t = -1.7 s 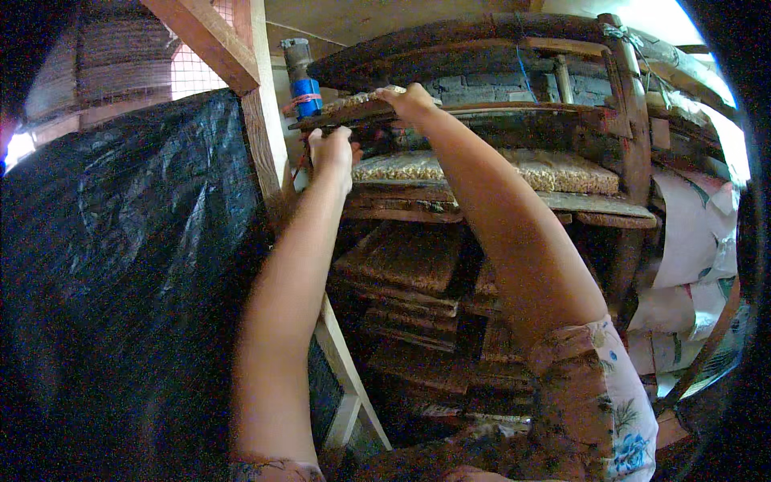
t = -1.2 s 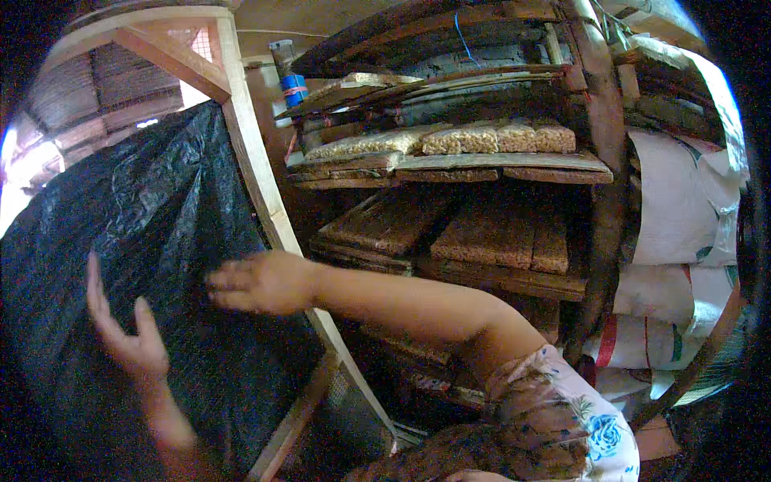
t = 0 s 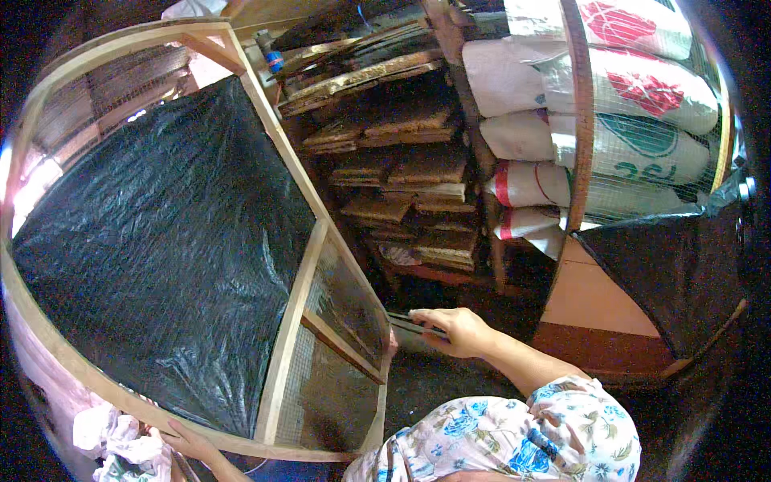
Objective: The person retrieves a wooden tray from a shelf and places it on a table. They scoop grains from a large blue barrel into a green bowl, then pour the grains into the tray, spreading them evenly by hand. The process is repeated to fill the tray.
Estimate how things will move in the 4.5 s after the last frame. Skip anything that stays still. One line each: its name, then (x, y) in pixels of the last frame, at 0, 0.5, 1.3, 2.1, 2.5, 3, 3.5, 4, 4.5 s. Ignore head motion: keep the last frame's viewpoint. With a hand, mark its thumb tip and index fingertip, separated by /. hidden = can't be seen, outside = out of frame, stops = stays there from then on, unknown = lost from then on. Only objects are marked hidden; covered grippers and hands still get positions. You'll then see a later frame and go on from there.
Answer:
wood-framed mesh door with black plastic: (193, 259) (252, 253) (462, 165) hidden hidden hidden hidden hidden hidden
left hand: (168, 421)/(156, 423) (359, 420)/(320, 434) (551, 182)/(547, 164) (582, 179)/(572, 152) (651, 255)/(645, 228) (681, 373)/(691, 352) unknown
right hand: (426, 339)/(413, 317) (521, 370)/(501, 344) (627, 417)/(635, 408) outside unknown

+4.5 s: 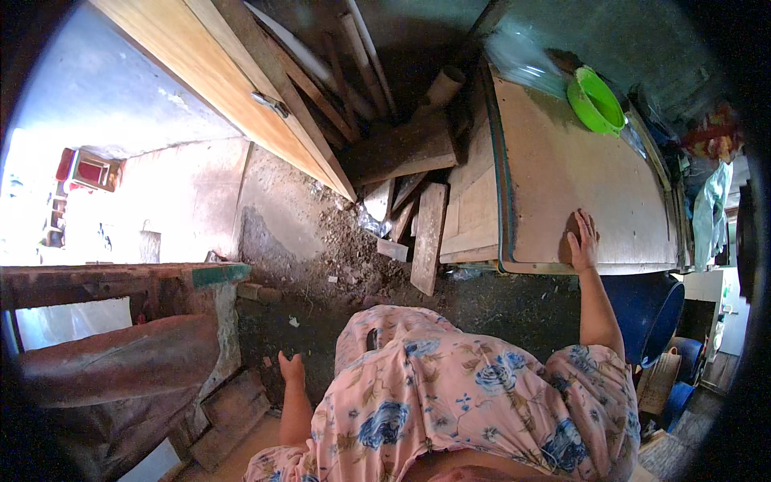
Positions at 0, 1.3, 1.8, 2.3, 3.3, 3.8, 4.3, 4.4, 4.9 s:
white-speckled wooden plank: (429, 239) (429, 239) (429, 239) (429, 239) (429, 239) (430, 240) (397, 245) (392, 264) (351, 282)
left hand: (297, 354)/(280, 350) (390, 435)/(385, 434) (357, 431)/(352, 429) (362, 395)/(356, 388) (372, 381)/(366, 373) (362, 375)/(354, 375) (390, 258)/(391, 232) (389, 253)/(397, 234) (356, 288)/(354, 281)
right hand: (572, 234)/(578, 213) (565, 193)/(570, 179) (524, 226)/(535, 208) (465, 323)/(456, 302) (434, 228)/(438, 213) (442, 193)/(443, 182) (402, 248)/(404, 238) (395, 264)/(394, 252) (440, 162)/(452, 164)

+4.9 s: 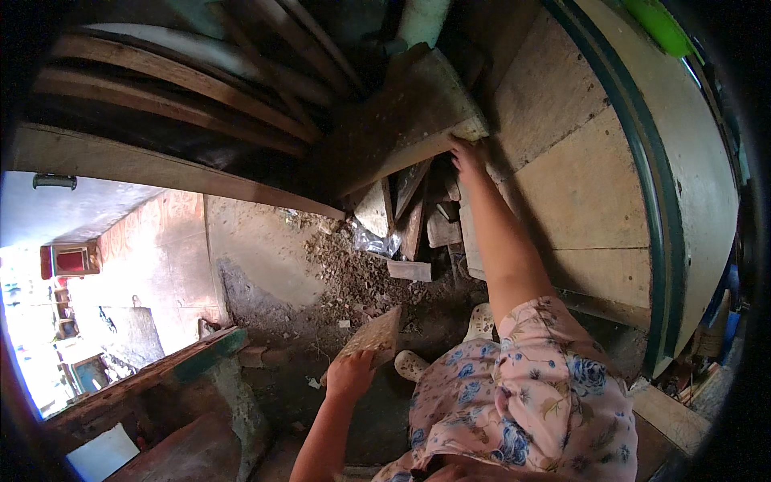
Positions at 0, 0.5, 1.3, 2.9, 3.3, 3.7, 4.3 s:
white-speckled wooden plank: (365, 345) (366, 344) (367, 350) (370, 348) (351, 384) (326, 417) (257, 466)
wide dark wooden board: (398, 123) (299, 138) (367, 117) (375, 118) stops
darker speckled wooden plank: (473, 235) hidden hidden (448, 261) (504, 461) hidden (732, 180)
left hand: (374, 369)/(367, 358) (357, 374)/(350, 361) (361, 377)/(353, 366) (362, 386)/(353, 379) (327, 436)/(304, 415) outside/(249, 471) unknown
right hand: (448, 137)/(465, 136) (312, 197)/(316, 186) (426, 122)/(432, 117) (467, 294)/(478, 264) (561, 444)/(560, 414) unknown

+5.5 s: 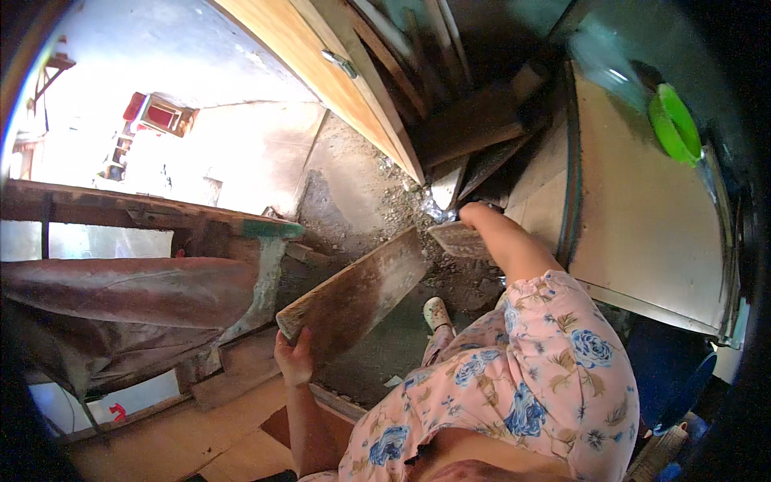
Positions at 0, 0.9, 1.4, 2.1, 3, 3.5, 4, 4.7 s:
white-speckled wooden plank: (355, 295) (641, 338) (682, 343) hidden (696, 254) (689, 262) stops
long wooden mold frame: (727, 205) (727, 205) (727, 205) (727, 205) (727, 205) (719, 195) (696, 235) (675, 239)
left hand: (304, 329)/(296, 319) (382, 366)/(383, 387) (628, 332)/(640, 333) unknown
right hand: (479, 229)/(477, 224) (645, 353)/(659, 353) (669, 362)/(677, 358) (712, 320)/(713, 296) (707, 293)/(700, 296) (718, 236)/(722, 225) (707, 267)/(705, 261) (704, 195)/(705, 184)

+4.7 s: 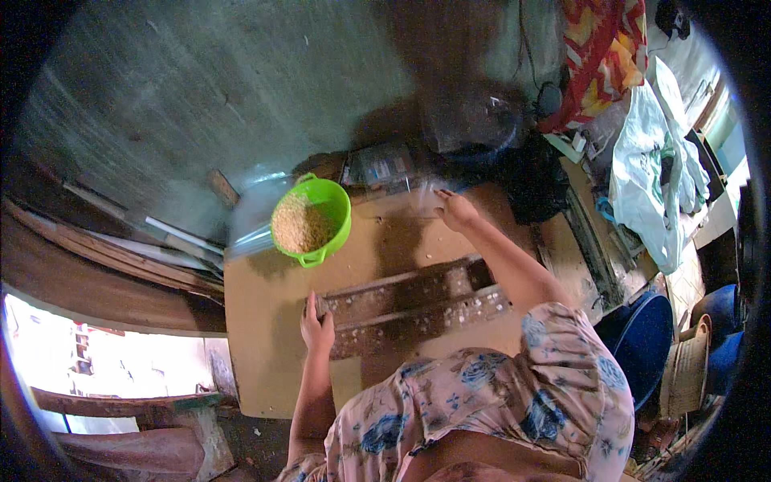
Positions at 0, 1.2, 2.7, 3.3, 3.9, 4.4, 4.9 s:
long clear plastic sheet: (410, 199) (398, 163) (433, 176) (405, 296) (398, 302) (410, 302) (404, 310)
left hand: (328, 314)/(311, 291) (368, 153)/(370, 148) (301, 172)/(301, 174) (318, 279)/(315, 277) (326, 279)/(324, 279) (326, 279)/(324, 278) (328, 353)/(323, 322)
right hand: (436, 209)/(436, 193) (411, 137)/(415, 113) (555, 146)/(555, 145) (487, 244)/(487, 238) (439, 214)/(443, 212) (474, 208)/(462, 190) (509, 279)/(490, 264)

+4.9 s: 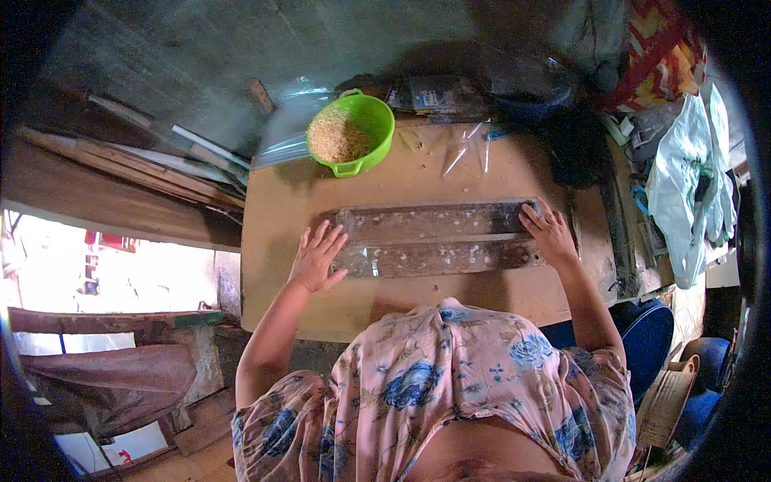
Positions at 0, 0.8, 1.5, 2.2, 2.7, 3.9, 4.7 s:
thin wooden stick: hidden hidden (571, 219) (522, 208) (525, 220) (525, 220) hidden
green plastic bowl: (351, 133) (351, 133) (351, 133) (351, 133) (349, 130) (575, 458) (635, 385)
left hand: (344, 270)/(345, 236) (356, 253)/(355, 233) (403, 247)/(406, 210) (371, 234)/(363, 199) (335, 150)/(338, 156) (545, 431)/(546, 426) (616, 319)/(620, 298)
right hand: (539, 234)/(523, 214) (526, 228)/(527, 226) (570, 244)/(575, 235) (520, 233)/(524, 223) (544, 275)/(556, 260) (555, 469)/(567, 455) (605, 392)/(628, 393)

